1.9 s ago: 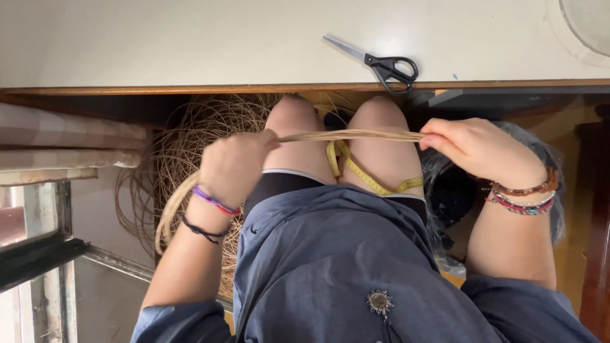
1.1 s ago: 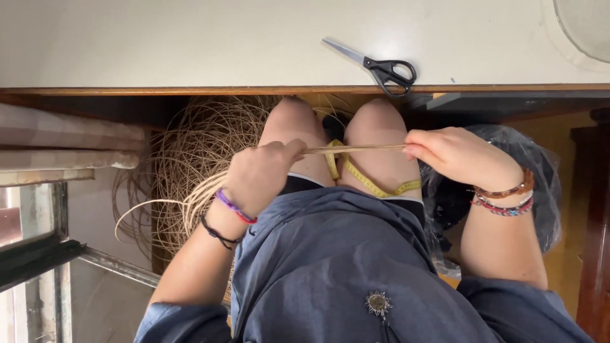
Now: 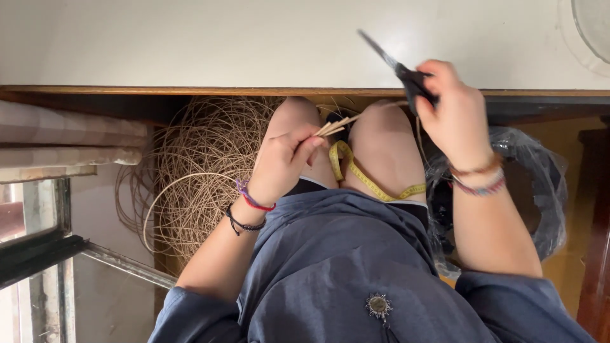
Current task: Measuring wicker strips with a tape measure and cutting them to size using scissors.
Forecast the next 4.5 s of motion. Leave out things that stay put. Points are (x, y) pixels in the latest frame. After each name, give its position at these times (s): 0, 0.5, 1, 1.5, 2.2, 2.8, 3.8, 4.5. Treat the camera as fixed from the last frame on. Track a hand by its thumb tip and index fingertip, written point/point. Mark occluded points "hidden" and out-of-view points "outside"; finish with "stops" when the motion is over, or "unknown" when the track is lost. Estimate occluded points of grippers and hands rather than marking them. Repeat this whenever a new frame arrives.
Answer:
black-handled scissors: (406, 76) (378, 161) (379, 158) (379, 168) (398, 60) (403, 66) stops
yellow tape measure: (360, 175) (360, 175) (360, 175) (360, 175) (360, 175) (360, 175) (375, 176) (337, 231)
bundle of wicker strips: (324, 131) (339, 145) (350, 151) (362, 173) (349, 137) (201, 173) hidden hidden
single wicker strip: hidden hidden hidden (404, 136) (401, 132) (385, 156) (387, 158) (368, 199)
left hand: (319, 139)/(324, 145) (338, 150)/(342, 154) (351, 154)/(350, 166) (359, 179)/(358, 196) (343, 145)/(349, 160) (294, 141)/(280, 161) (366, 183)/(365, 178) (350, 211)/(353, 181)
right hand: (417, 100)/(415, 75) (384, 180)/(361, 172) (371, 184)/(363, 165) (378, 191)/(380, 186) (406, 76)/(402, 66) (391, 164)/(383, 162) (398, 166)/(394, 172) (374, 198)/(370, 204)

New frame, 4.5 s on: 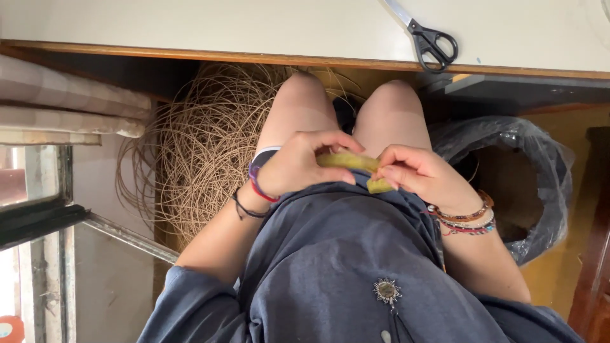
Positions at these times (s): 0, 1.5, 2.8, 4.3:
yellow tape measure: (355, 163) (353, 152) (372, 146) (398, 168)
single wicker strip: (376, 170) (360, 148) (332, 136) (368, 167)
left hand: (357, 179)/(362, 149) (347, 140)/(346, 146) (309, 133)/(307, 133) (358, 167)/(349, 167)
right hand: (382, 169)/(377, 175) (374, 161)/(370, 164) (458, 163)/(450, 173) (439, 175)/(427, 174)

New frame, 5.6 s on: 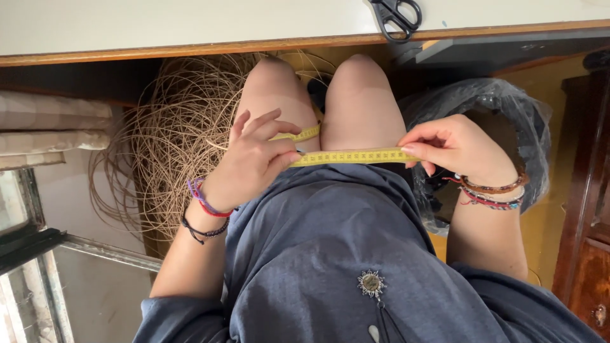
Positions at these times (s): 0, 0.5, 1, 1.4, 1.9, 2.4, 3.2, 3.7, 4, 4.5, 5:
yellow tape measure: (345, 157) (349, 157) (279, 142) (253, 157) stops
single wicker strip: (343, 152) (345, 151) (373, 153) (360, 129) (339, 174) (340, 173) (356, 153) (333, 113) (360, 147) (308, 135) (332, 138)
left hand: (299, 157)/(298, 159) (293, 157)/(292, 161) (373, 158)/(366, 151) (355, 129)/(362, 137) (357, 140)/(355, 116) (358, 146)/(353, 133) (316, 134)/(311, 88) (242, 124)/(233, 124) (361, 162)/(353, 132) (294, 166)/(275, 109) (318, 157)/(309, 143)
right hand: (405, 149)/(397, 154) (410, 150)/(400, 153) (384, 157)/(380, 155) (370, 131)/(360, 132) (358, 140)/(345, 150) (355, 146)/(348, 159) (389, 152)/(387, 152) (447, 126)/(442, 127) (360, 149)/(360, 148) (381, 133)/(381, 133) (371, 131)/(371, 135)

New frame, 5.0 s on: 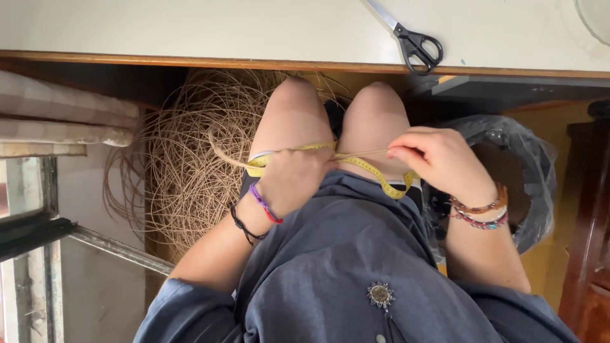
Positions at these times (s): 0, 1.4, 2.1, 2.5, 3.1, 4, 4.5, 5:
yellow tape measure: (347, 159) (347, 159) (324, 160) (342, 154) (370, 149) (368, 168) (366, 166) (366, 150)
single wicker strip: (353, 154) (328, 99) (321, 112) (314, 109) (353, 102) (325, 111) (325, 108) (313, 110)
left hand: (337, 171)/(330, 157) (282, 150)/(276, 143) (255, 197)/(269, 191) (325, 169)/(317, 161) (312, 145)/(314, 152) (338, 170)/(333, 163) (334, 162)/(330, 154) (369, 160)/(365, 151)
right hand: (390, 151)/(390, 155) (398, 134)/(392, 131) (378, 144)/(372, 144) (368, 145)/(363, 141) (449, 138)/(441, 137) (405, 155)/(401, 151) (396, 153)/(390, 149) (370, 145)/(367, 141)

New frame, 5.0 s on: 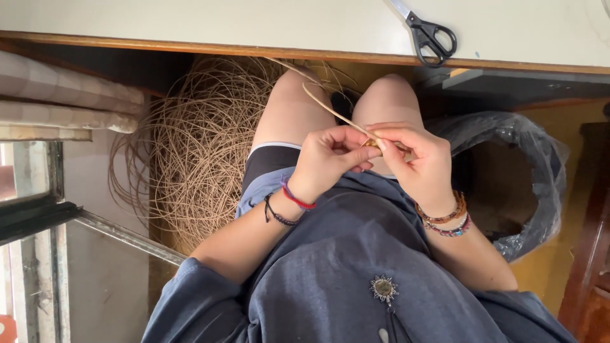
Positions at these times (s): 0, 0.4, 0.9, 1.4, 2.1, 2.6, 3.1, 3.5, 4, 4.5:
yellow tape measure: (374, 145) (373, 150) (369, 127) (360, 156) (372, 151) (374, 149) (374, 148) (387, 127) (408, 102) (404, 148)
single wicker strip: (320, 102) (319, 104) (292, 90) (339, 144) (370, 146) (372, 145) (371, 144) (377, 124) (430, 94) (403, 144)
left hand: (376, 155)/(372, 145) (376, 139)/(378, 145) (320, 100)/(321, 113) (330, 134)/(317, 111) (329, 138)/(325, 142) (318, 132)/(315, 137) (315, 130)/(313, 137) (335, 118)/(334, 117) (343, 115)/(348, 103) (395, 146)/(400, 130)
right hand: (378, 139)/(375, 135) (381, 136)/(371, 128) (422, 144)/(414, 151) (393, 160)/(390, 165) (431, 155)/(419, 155) (434, 158)/(423, 158) (432, 155)/(422, 157) (452, 139)/(444, 137) (473, 125)/(467, 121) (418, 149)/(413, 146)

